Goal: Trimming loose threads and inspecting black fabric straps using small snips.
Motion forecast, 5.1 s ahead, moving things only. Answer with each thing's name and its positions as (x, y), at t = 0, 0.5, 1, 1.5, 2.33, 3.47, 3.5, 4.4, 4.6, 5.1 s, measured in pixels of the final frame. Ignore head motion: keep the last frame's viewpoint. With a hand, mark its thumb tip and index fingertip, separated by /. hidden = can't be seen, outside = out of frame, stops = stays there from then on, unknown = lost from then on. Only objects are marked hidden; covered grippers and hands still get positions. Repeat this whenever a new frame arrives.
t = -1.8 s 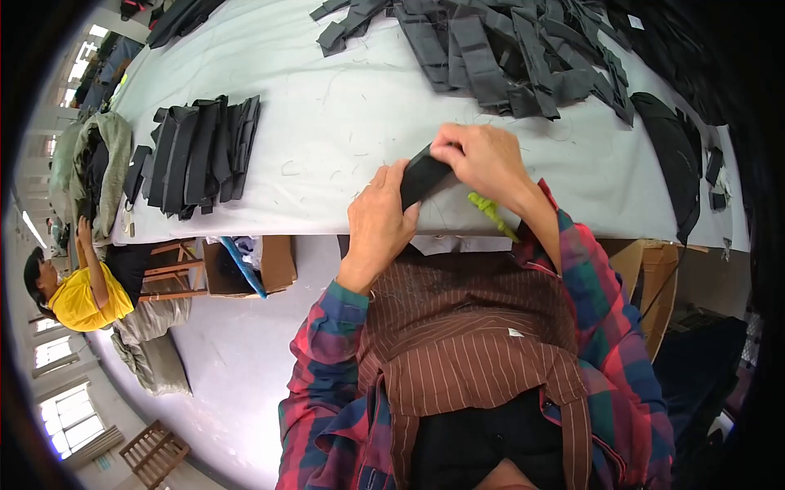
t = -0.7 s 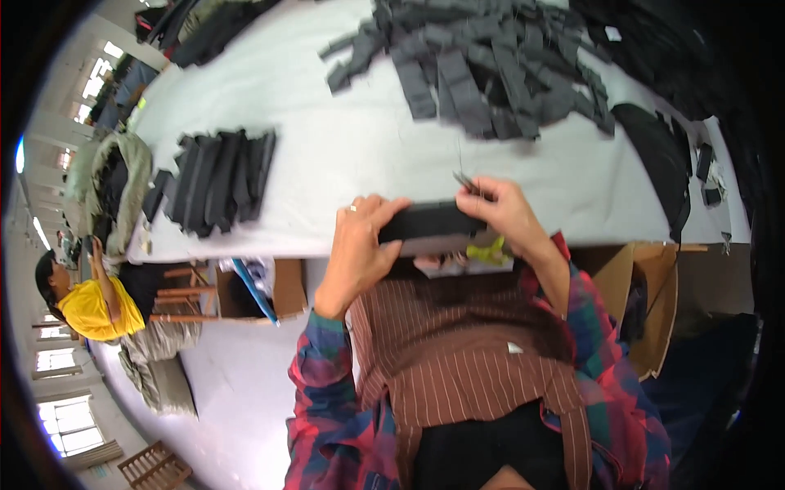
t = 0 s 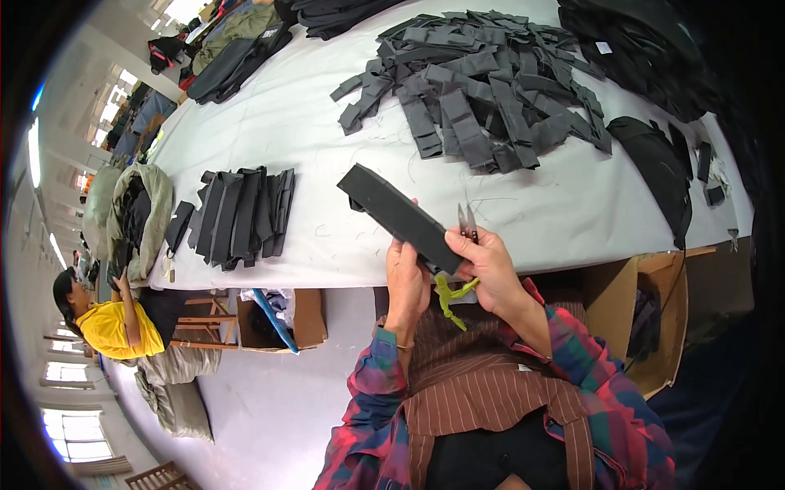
black fabric strap: (400, 218) (408, 215) (381, 235) (408, 232) (411, 256) (427, 263) (428, 263) (441, 274) (422, 262) (417, 257)
thread snips with green ribbon: (469, 228) (464, 239) (445, 256) (455, 251) (446, 266) (462, 282) (462, 283) (456, 263) (475, 271) (448, 306)
left hand: (417, 230)/(421, 207) (398, 238)/(399, 213) (406, 273)/(346, 229) (417, 257)/(393, 234) (424, 278)/(421, 265) (433, 287)/(437, 269) (433, 286)/(438, 268) (448, 291)/(448, 283) (434, 282)/(430, 270) (433, 286)/(429, 270)
right hand: (450, 233)/(447, 237) (448, 244)/(441, 247) (430, 263)/(422, 270) (436, 267)/(437, 269) (441, 268)/(444, 258) (457, 284)/(463, 275) (457, 284)/(463, 275) (454, 263)/(457, 258) (466, 278)/(464, 267) (438, 319)/(441, 300)

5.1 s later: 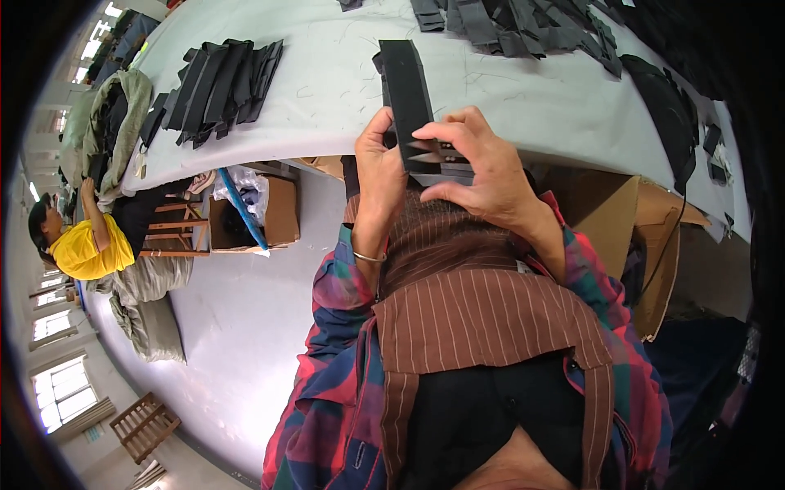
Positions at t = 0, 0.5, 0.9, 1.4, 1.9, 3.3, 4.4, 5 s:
black fabric strap: (408, 105) (414, 128) (429, 110) (400, 97) (413, 124) (424, 108) (414, 105) (418, 118)
thread snips with green ribbon: (440, 152) (460, 102) (488, 79) (464, 142) (446, 177) (430, 145) (445, 130) (467, 105)
left hand: (423, 139)/(420, 120) (415, 139)/(394, 111) (411, 139)/(411, 132) (389, 133)/(383, 127) (417, 148)/(417, 134) (427, 148)/(418, 116) (417, 150)/(400, 106) (416, 149)/(402, 113)
right hand: (427, 168)/(432, 142) (440, 107)/(449, 107) (455, 83)/(461, 92) (443, 146)/(446, 137) (451, 164)/(434, 154) (430, 148)/(429, 137) (436, 144)/(434, 127) (445, 113)/(441, 110)

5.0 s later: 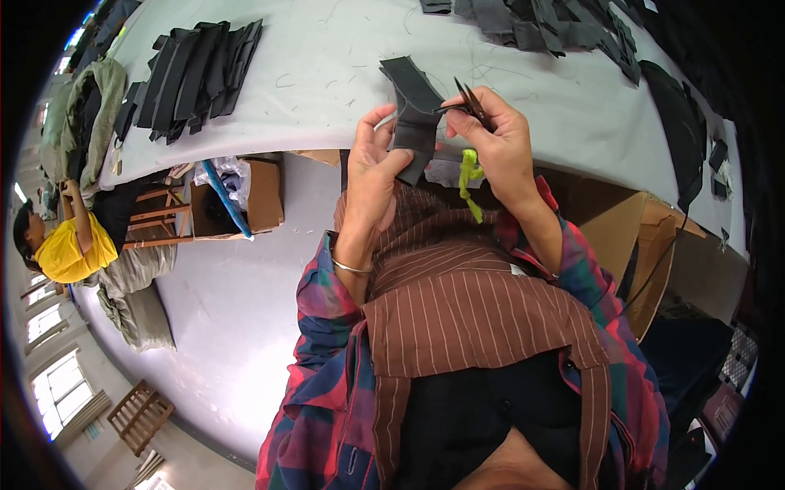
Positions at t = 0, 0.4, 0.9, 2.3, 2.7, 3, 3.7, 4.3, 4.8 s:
black fabric strap: (415, 116) (403, 100) (389, 102) (392, 102) (399, 105) (402, 108) (387, 113) stops
thread snips with green ribbon: (473, 107) (458, 136) (422, 126) (433, 131) (458, 129) (446, 110) (425, 164) (446, 135) (447, 142)
left hand: (411, 152)/(396, 108) (401, 131)/(391, 123) (391, 134)/(376, 133) (361, 136)/(376, 112) (395, 144)/(379, 113) (401, 145)/(400, 129) (396, 135)/(390, 134) (403, 140)/(394, 133) (397, 138)/(384, 132)
right hand: (447, 114)/(442, 110) (429, 151)/(429, 145) (417, 132)/(415, 116) (418, 144)/(416, 118) (432, 137)/(426, 123) (436, 117)/(434, 102) (425, 168)/(418, 153) (419, 141)/(423, 140) (447, 154)/(441, 123)

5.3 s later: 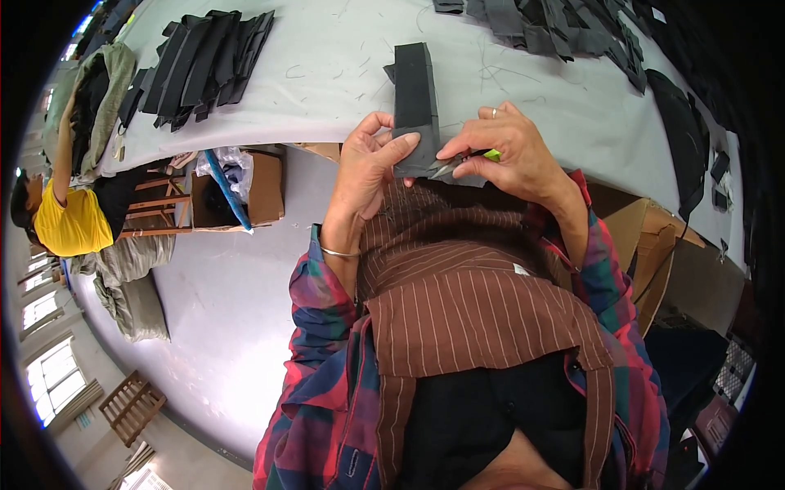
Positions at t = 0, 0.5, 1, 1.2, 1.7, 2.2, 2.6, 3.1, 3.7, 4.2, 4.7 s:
black fabric strap: (415, 110) (407, 108) (402, 111) (400, 113) (408, 142) (415, 188) (416, 191) (418, 197) stops
thread snips with green ribbon: (459, 160) (457, 157) (441, 161) (442, 160) (450, 93) (435, 106) (430, 125) (428, 127) (432, 111) (448, 122) (472, 99)
left hand: (413, 134)/(402, 125) (412, 132)/(400, 125) (413, 131)/(399, 127) (412, 131)/(398, 127) (409, 127)/(420, 98) (401, 127)/(417, 110) (399, 131)/(414, 115) (394, 136)/(407, 122) (401, 139)/(410, 127) (396, 143)/(399, 121) (402, 153)/(404, 119)
right hand: (457, 173)/(451, 158) (457, 165)/(456, 153) (440, 173)/(442, 159) (436, 172)/(430, 154) (427, 108)/(428, 114) (430, 117)/(429, 102) (437, 129)/(433, 115) (433, 132)/(432, 118) (436, 121)/(440, 111) (447, 127)/(450, 115) (461, 103)/(470, 108)

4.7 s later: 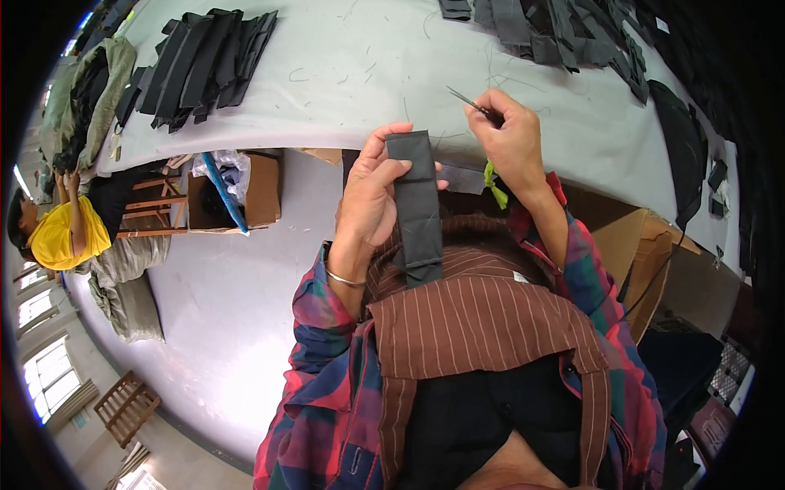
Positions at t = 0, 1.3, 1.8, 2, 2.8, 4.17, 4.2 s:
thread snips with green ribbon: (478, 108) (446, 140) (422, 182) (435, 141) (444, 167) (427, 192) (437, 183)
left hand: (407, 162)/(410, 127) (399, 154)/(404, 135) (384, 151)/(398, 139) (385, 148)/(400, 141) (375, 147)/(389, 148) (391, 151)/(382, 164) (391, 152)/(384, 162)
right hand: (467, 112)/(476, 117) (446, 147)/(449, 135) (420, 183)/(418, 165) (420, 150)/(420, 142) (443, 173)/(447, 164) (427, 192)/(430, 180) (433, 188)/(434, 176)

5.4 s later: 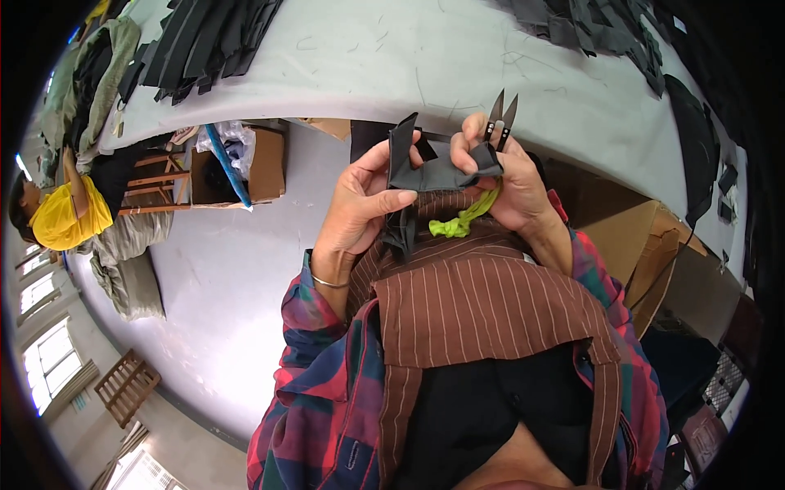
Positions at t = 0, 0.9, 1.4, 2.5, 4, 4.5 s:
black fabric strap: (423, 175) (388, 141) (400, 147) (405, 137) (402, 146) (409, 146)
thread snips with green ribbon: (499, 125) (488, 145) (455, 146) (439, 129) (435, 135) (437, 137)
left hand: (416, 199)/(412, 137) (415, 143)/(398, 107) (426, 169)/(381, 109) (398, 141)/(400, 128) (391, 147)/(397, 142) (394, 145)/(399, 137)
right hand: (473, 151)/(472, 138) (453, 172)/(449, 175) (436, 150)/(417, 138) (443, 139)/(438, 115) (438, 146)/(428, 122) (450, 151)/(414, 148)

